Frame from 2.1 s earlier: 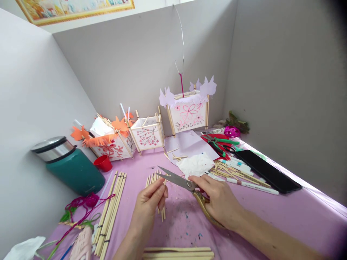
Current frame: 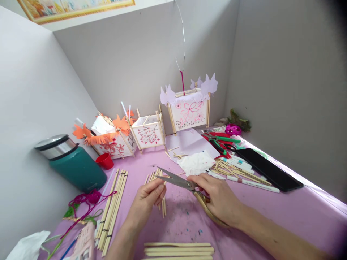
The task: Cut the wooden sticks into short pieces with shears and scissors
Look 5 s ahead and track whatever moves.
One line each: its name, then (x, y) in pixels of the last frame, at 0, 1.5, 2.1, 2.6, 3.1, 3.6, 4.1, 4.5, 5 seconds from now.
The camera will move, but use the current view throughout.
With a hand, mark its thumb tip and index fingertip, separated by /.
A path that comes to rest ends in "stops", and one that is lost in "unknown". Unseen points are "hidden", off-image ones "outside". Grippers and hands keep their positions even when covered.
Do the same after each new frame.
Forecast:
thin wooden stick: (158, 205) (162, 217) (162, 218) (162, 216) (160, 215) (159, 214) (158, 215) (158, 214) (156, 209)
left hand: (164, 184)/(164, 195) (172, 185)/(172, 185) (172, 186)/(172, 182) (170, 185)/(170, 177) (170, 186)/(168, 181) (169, 184)/(168, 181) (168, 185)/(167, 181) (169, 185)/(168, 181) (164, 182)/(166, 173)
right hand: (196, 193)/(186, 182) (202, 188)/(191, 177) (200, 190)/(191, 181) (198, 189)/(192, 185) (199, 189)/(191, 183) (203, 190)/(191, 179) (198, 188)/(192, 184) (199, 188)/(193, 184) (202, 185)/(194, 178)

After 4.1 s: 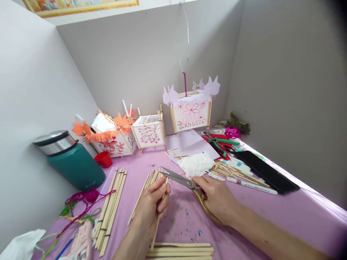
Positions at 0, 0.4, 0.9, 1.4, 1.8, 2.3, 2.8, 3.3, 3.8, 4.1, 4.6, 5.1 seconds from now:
large gold-handled scissors: (191, 184) (191, 184) (194, 180) (192, 184) (191, 184) (194, 180) (197, 176) (208, 166) (219, 156) (211, 162) (194, 181) (201, 174)
thin wooden stick: (159, 214) (159, 213) (157, 208) (159, 211) (158, 212) (159, 206) (169, 187) (174, 178) (190, 187) (189, 181) (165, 171) (177, 177)
left hand: (170, 184)/(168, 180) (170, 184)/(169, 180) (166, 181)/(167, 172) (167, 182)/(166, 178) (166, 182)/(166, 176) (165, 180)/(165, 173) (156, 176)/(154, 176) (163, 177)/(159, 179) (182, 192)/(186, 199) (180, 194)/(186, 197) (170, 182)/(169, 187) (180, 190)/(179, 193)
right hand: (198, 188)/(191, 184) (199, 188)/(193, 184) (202, 186)/(194, 178) (201, 190)/(191, 180) (202, 190)/(192, 181) (200, 185)/(194, 182) (197, 185)/(193, 179) (200, 178)/(197, 173) (207, 165)/(208, 161) (204, 169)/(204, 162) (205, 190)/(194, 171) (209, 183)/(202, 166)

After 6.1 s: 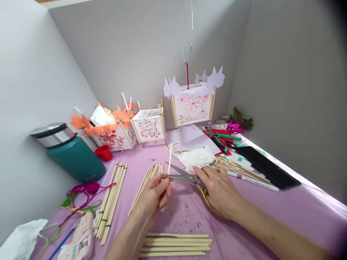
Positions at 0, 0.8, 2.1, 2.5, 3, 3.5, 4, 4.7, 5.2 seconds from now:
large gold-handled scissors: (195, 179) (197, 172) (191, 181) stops
thin wooden stick: (169, 168) (171, 188) (158, 211) stops
right hand: (205, 185)/(193, 169) (207, 178)/(197, 169) (203, 188)/(190, 175) (201, 187)/(190, 176) (198, 186)/(191, 181) (202, 187)/(191, 177) (200, 187)/(191, 177) (199, 187)/(191, 179) (197, 185)/(193, 184)

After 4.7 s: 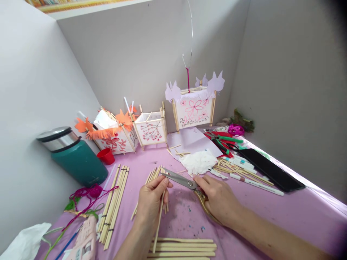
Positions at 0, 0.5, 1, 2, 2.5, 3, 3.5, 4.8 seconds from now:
left hand: (170, 179)/(172, 183) (172, 179)/(171, 180) (171, 178)/(170, 178) (171, 179)/(168, 174) (171, 179)/(171, 178) (170, 179)/(170, 175) (171, 177)/(170, 183) (171, 179)/(170, 184)

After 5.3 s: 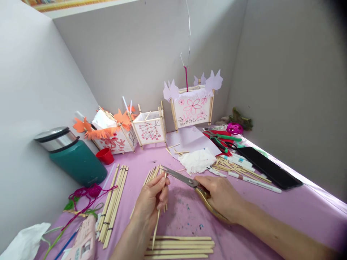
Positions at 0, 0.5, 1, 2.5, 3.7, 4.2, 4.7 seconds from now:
large gold-handled scissors: (194, 183) (193, 182) (194, 183) (192, 183) (194, 177) (196, 176) (193, 183)
right hand: (198, 187)/(197, 190) (203, 189)/(192, 176) (203, 188)/(193, 178) (201, 187)/(192, 179) (199, 183)/(194, 179) (200, 182)/(193, 173) (199, 188)/(191, 179)

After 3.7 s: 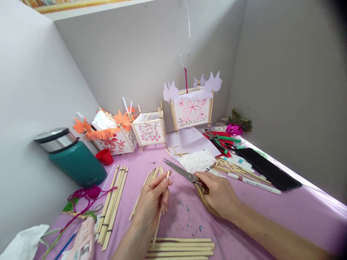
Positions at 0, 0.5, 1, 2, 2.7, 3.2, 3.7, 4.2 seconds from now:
large gold-handled scissors: (194, 178) (196, 177) (193, 184) (192, 184) (192, 184) (192, 183) (191, 184) (200, 173)
thin wooden stick: (160, 209) (164, 209) (165, 213) (162, 213) (163, 216) (165, 214) (163, 216) (160, 211)
left hand: (170, 178)/(171, 174) (172, 178)/(172, 175) (172, 178)/(173, 182) (174, 181)/(176, 188) (173, 181)/(175, 188) (174, 181)/(176, 188) (174, 180)/(175, 188) (167, 177)/(167, 170)
right hand: (199, 184)/(194, 180) (200, 183)/(193, 174) (199, 189)/(191, 180) (198, 188)/(192, 183) (200, 190)/(191, 176) (202, 189)/(192, 174) (199, 188)/(193, 182) (200, 181)/(195, 170)

